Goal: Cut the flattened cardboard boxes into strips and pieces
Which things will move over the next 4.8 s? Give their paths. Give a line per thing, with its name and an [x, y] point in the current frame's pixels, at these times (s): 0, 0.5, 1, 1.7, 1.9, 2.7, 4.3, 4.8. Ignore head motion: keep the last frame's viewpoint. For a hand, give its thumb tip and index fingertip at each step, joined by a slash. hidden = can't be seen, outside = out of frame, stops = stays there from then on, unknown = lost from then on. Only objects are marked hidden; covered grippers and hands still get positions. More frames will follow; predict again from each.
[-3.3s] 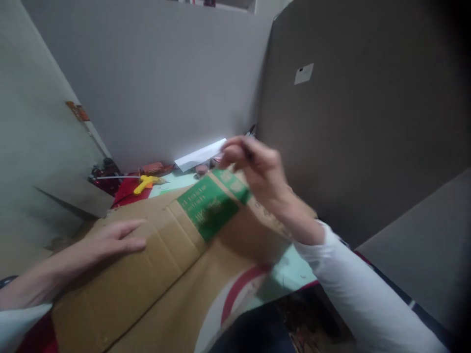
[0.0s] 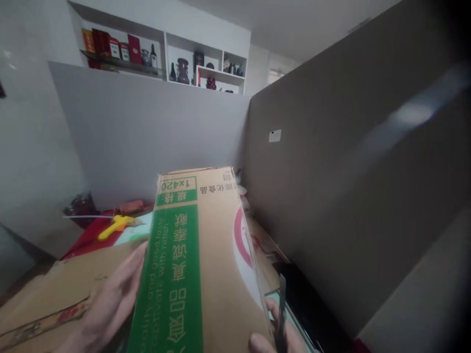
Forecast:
green-printed flattened cardboard box: [200, 279] [191, 290] [184, 289] [185, 314] [181, 322] outside [127, 336] outside
metal utility knife: hidden [276, 299] [266, 294] [235, 274] [204, 283] [152, 304] hidden outside
left hand: [156, 252]/[161, 239] [159, 307]/[158, 282] [148, 305]/[143, 280] [174, 334]/[194, 287] [186, 339]/[193, 290] unknown

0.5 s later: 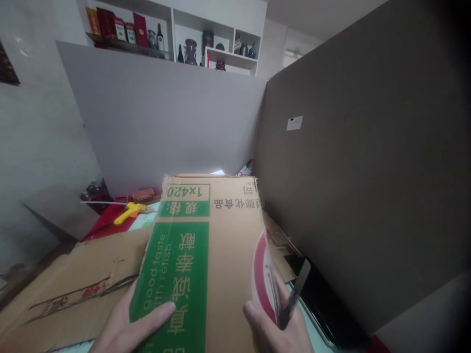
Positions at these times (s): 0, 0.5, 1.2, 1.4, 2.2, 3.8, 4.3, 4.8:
green-printed flattened cardboard box: [206, 279] [199, 277] [199, 301] [195, 308] outside [147, 320] [25, 306] [63, 330]
metal utility knife: [294, 294] [285, 289] [249, 266] [218, 273] [167, 290] hidden outside [197, 280]
left hand: [176, 295]/[172, 269] [164, 291]/[157, 266] [188, 317]/[207, 276] [199, 322]/[205, 278] unknown
right hand: [248, 294]/[254, 259] [239, 293]/[244, 255] [222, 277]/[223, 258] [205, 285]/[205, 249] [164, 297]/[180, 259] [171, 302]/[148, 301] outside/[96, 323] [194, 288]/[208, 267]

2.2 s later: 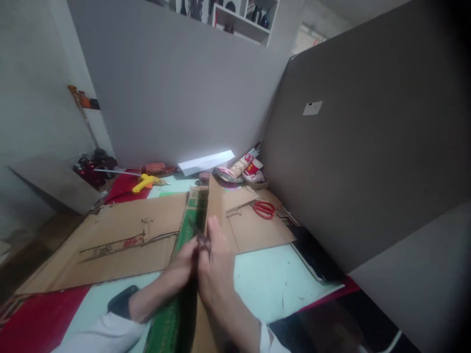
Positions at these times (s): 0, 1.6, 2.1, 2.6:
green-printed flattened cardboard box: [193, 289] [200, 254] [113, 236] [121, 265]
metal utility knife: [202, 240] hidden [151, 306] [220, 237]
right hand: [203, 244]/[208, 219] [226, 238]/[211, 235] [180, 304]/[168, 251] [220, 242]/[228, 228]

